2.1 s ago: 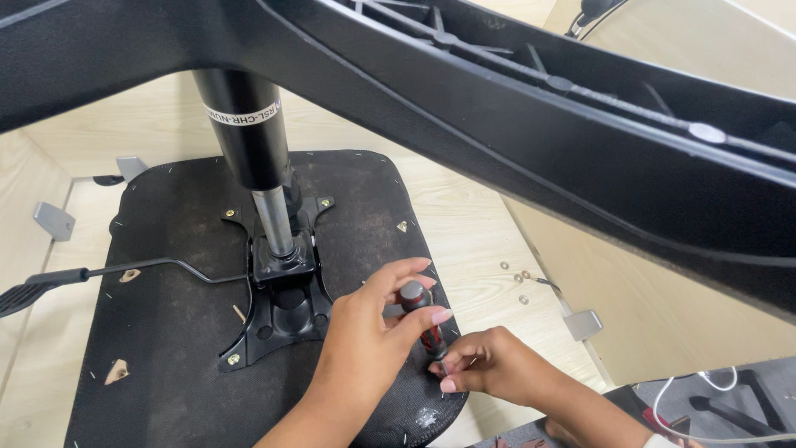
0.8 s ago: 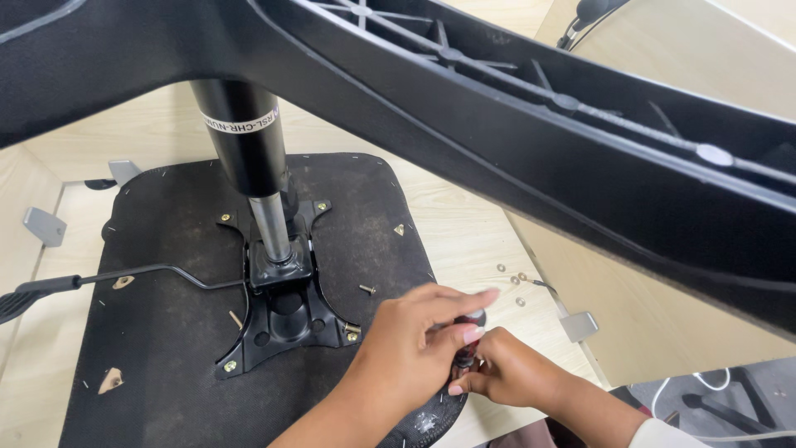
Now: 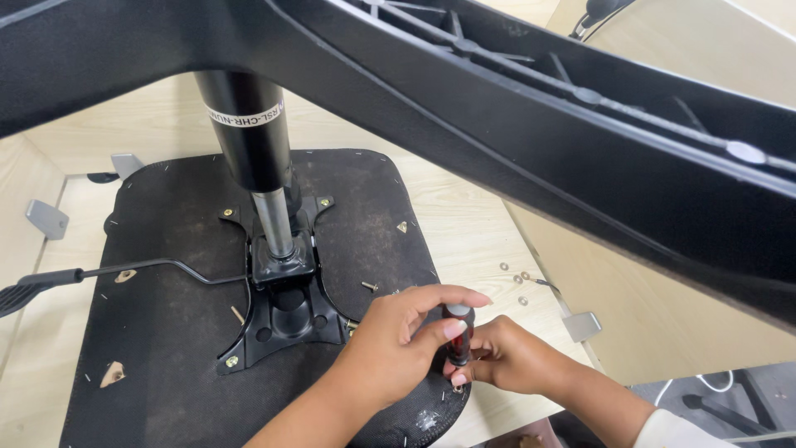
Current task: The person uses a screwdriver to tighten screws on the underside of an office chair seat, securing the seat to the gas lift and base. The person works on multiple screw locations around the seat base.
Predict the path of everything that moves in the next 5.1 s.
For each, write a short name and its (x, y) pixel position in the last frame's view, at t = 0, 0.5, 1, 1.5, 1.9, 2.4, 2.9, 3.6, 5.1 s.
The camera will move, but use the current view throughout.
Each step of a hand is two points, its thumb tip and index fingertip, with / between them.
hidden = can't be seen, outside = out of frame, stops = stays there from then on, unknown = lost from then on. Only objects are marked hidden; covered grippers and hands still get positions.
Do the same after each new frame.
red and black screwdriver: (459, 345) (446, 341) (447, 343) (436, 338) (440, 338) (440, 340) (442, 331) (436, 327) (447, 328)
left hand: (459, 326)/(486, 304) (444, 321)/(455, 292) (431, 327)/(463, 307) (436, 316)/(439, 282) (425, 319)/(455, 275) (459, 317)/(459, 277) (435, 315)/(447, 286) (416, 310)/(428, 271) (448, 303)/(471, 297)
right hand: (455, 382)/(449, 371) (443, 382)/(456, 369) (446, 388)/(434, 361) (439, 375)/(450, 356) (436, 379)/(435, 351) (439, 373)/(436, 344) (441, 353)/(429, 330) (440, 340)/(424, 307) (439, 353)/(436, 317)

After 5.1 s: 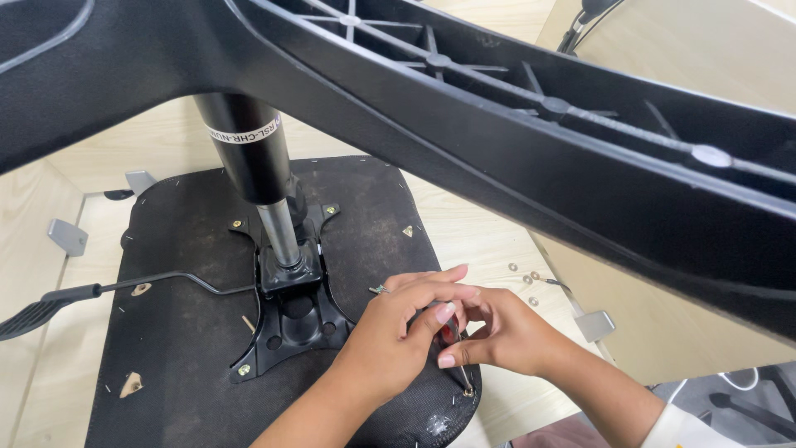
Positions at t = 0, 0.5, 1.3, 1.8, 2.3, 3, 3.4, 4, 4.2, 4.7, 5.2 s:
red and black screwdriver: (450, 335) (447, 332) (452, 329) (452, 325) (456, 330) (446, 328) (394, 304) (407, 317) (405, 317) (384, 316) (274, 350)
left hand: (449, 310)/(472, 303) (446, 303)/(458, 271) (442, 319)/(468, 269) (460, 305)/(462, 275) (466, 309)/(471, 283) (444, 301)/(455, 270) (385, 267)/(378, 237) (395, 277)/(385, 246) (393, 281)/(382, 250) (373, 283)/(356, 251) (270, 330)/(251, 285)
right hand: (444, 360)/(440, 323) (430, 348)/(442, 320) (439, 354)/(439, 318) (447, 344)/(434, 306) (447, 349)/(437, 306) (450, 349)/(440, 317) (466, 388)/(465, 373) (481, 413)/(466, 395) (481, 412)/(467, 396) (475, 411)/(468, 384) (323, 383)/(327, 347)

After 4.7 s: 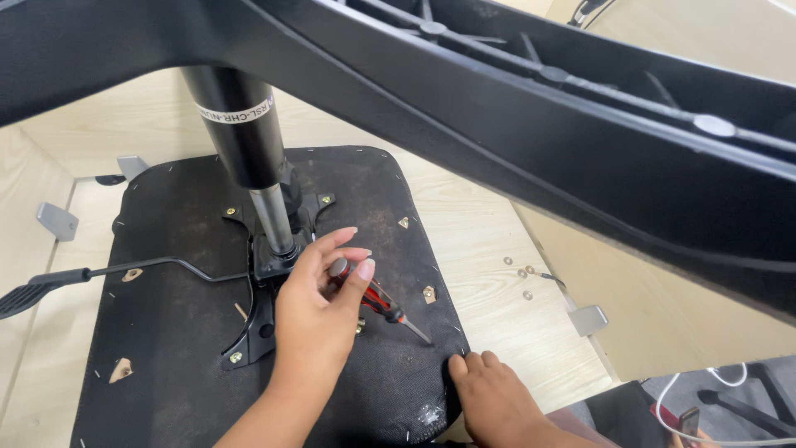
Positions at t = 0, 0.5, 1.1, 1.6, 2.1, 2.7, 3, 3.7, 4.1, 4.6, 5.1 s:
red and black screwdriver: (381, 302) (270, 332) (221, 343) (89, 376) (11, 400) outside outside outside outside outside outside
brass screw: (241, 312) (241, 312) (241, 312) (241, 312) (241, 312) (234, 304) (208, 336) (128, 435) hidden hidden hidden
left hand: (370, 269)/(354, 238) (267, 312)/(247, 267) (165, 379)/(159, 325) (125, 376)/(147, 350) (58, 385)/(47, 367) outside outside outside outside outside (3, 431)/outside
right hand: (468, 401)/(462, 374) (318, 367)/(323, 333) (210, 365)/(215, 348) (142, 398)/(135, 355) (243, 322)/(287, 267) (204, 352)/(194, 333) (212, 336)/(210, 320) outside outside outside outside

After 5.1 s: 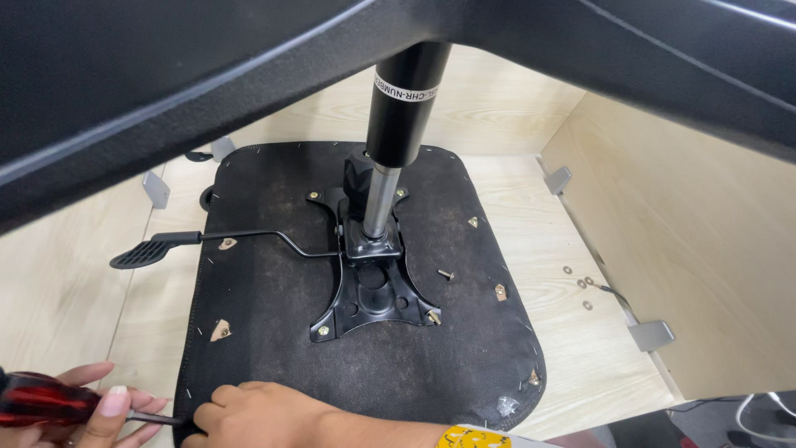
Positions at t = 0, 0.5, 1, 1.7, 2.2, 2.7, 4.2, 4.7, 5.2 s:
red and black screwdriver: (75, 406) (83, 407) (78, 420) (68, 433) stops
left hand: (120, 388)/(96, 380) (131, 392)/(102, 380) (125, 408)/(110, 392) (118, 413)/(99, 403) (126, 407)/(89, 406) (124, 403)/(90, 399) (117, 408)/(82, 406) (126, 411)/(106, 413) (127, 404)/(90, 398)
right hand: outside/(195, 447) outside/(210, 443) outside outside outside outside outside stops

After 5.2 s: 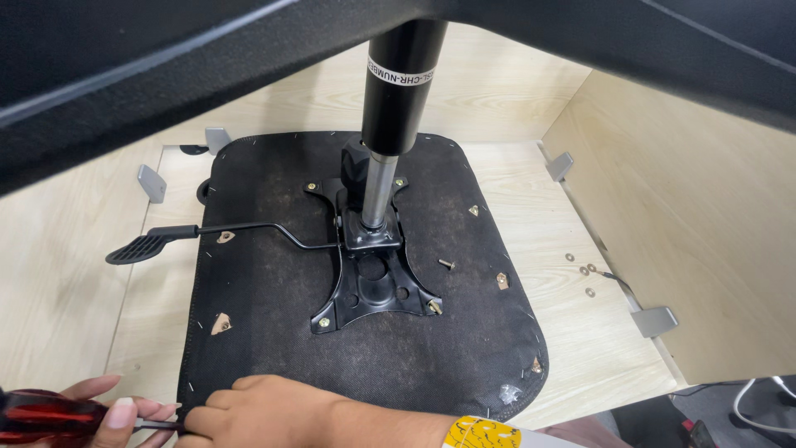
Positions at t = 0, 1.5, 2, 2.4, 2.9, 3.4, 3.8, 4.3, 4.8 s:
right hand: outside/(193, 447) (215, 447)/(201, 435) outside/(202, 445) outside/(210, 438) outside/(205, 442) outside outside stops

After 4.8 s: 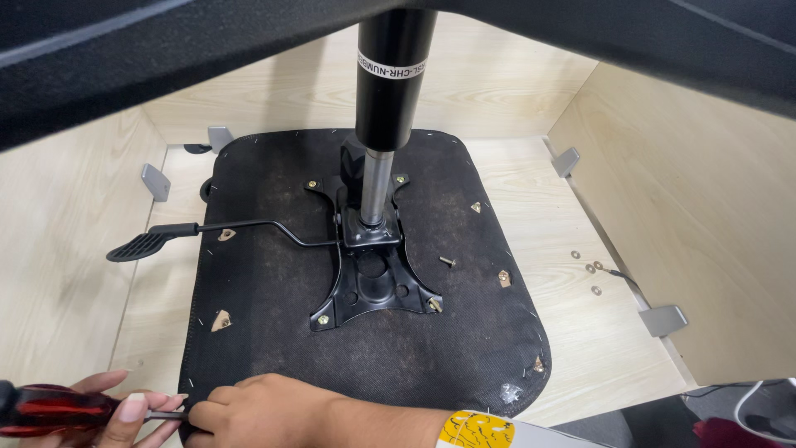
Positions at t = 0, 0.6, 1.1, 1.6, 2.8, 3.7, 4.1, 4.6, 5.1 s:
red and black screwdriver: (87, 412) (90, 409) (90, 406) (123, 384) (62, 394) (70, 390) (70, 391) (69, 391) (49, 381)
left hand: (140, 385)/(110, 379) (141, 384)/(109, 377) (135, 389)/(115, 376) (165, 394)/(158, 368) (116, 387)/(109, 369) (122, 390)/(124, 367) (120, 386)/(120, 362) (121, 391)/(122, 365) (106, 378)/(99, 359)
right hand: outside/(194, 446) outside/(206, 447) (212, 446)/(202, 436) outside/(225, 433) outside outside outside outside outside

